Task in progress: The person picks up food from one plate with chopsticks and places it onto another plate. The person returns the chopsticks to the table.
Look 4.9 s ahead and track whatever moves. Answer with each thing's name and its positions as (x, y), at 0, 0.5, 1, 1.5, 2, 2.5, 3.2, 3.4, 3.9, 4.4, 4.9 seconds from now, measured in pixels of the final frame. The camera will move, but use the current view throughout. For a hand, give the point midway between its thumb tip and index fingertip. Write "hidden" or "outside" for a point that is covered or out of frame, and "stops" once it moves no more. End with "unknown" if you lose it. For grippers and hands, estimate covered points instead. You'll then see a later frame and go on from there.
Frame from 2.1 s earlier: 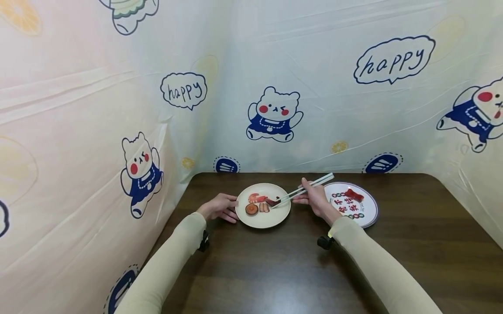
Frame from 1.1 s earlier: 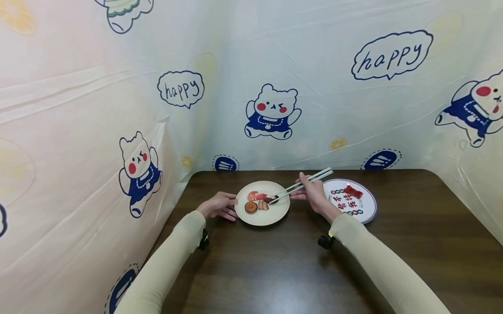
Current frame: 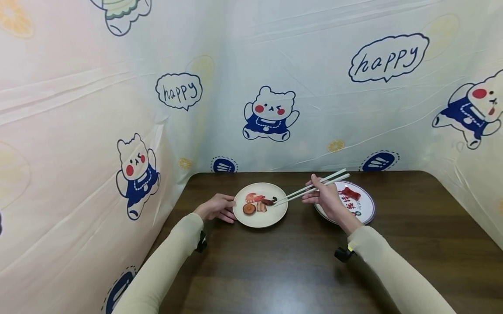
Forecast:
pair of pale green chopsticks: (310, 188) (318, 188) (328, 186) (335, 186) (342, 186) (346, 186) (351, 187) (355, 187) (362, 186) (379, 187) (393, 186)
right hand: (303, 180) (309, 180) (319, 178) (326, 178) (332, 178) (336, 178) (343, 179) (346, 178) (354, 178) (372, 178) (385, 177)

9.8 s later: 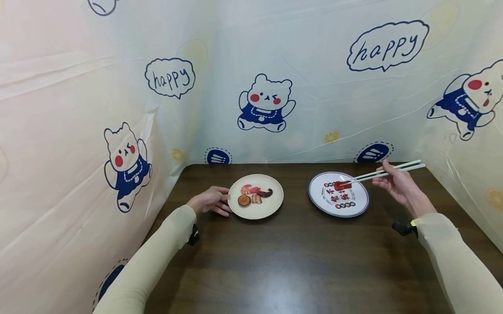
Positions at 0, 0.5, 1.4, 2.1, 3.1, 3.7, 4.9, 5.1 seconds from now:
pair of pale green chopsticks: (381, 174) (380, 173) (370, 173) (362, 173) (345, 172) (332, 173) (298, 180) (295, 180)
red rectangular meat slice: (343, 185) (342, 185) (333, 187) (325, 187) (312, 188) (301, 190) (271, 201) (268, 202)
right hand: (375, 166) (374, 165) (363, 166) (355, 165) (338, 165) (323, 166) (291, 172) (287, 173)

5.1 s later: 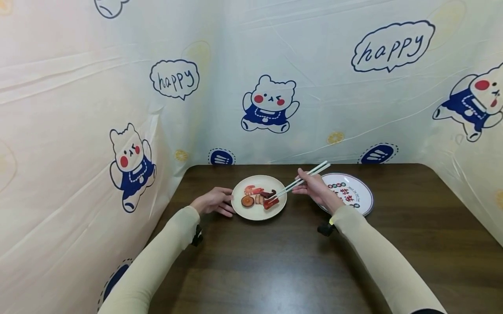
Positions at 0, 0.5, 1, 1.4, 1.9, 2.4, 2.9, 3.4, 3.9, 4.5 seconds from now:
pair of pale green chopsticks: (299, 181) (293, 185) (295, 186) (303, 184) (309, 183) (314, 183) (317, 184) (319, 187) (314, 195) (306, 208)
right hand: (290, 174) (285, 179) (286, 178) (295, 176) (301, 174) (304, 176) (305, 177) (305, 182) (295, 196) (288, 208)

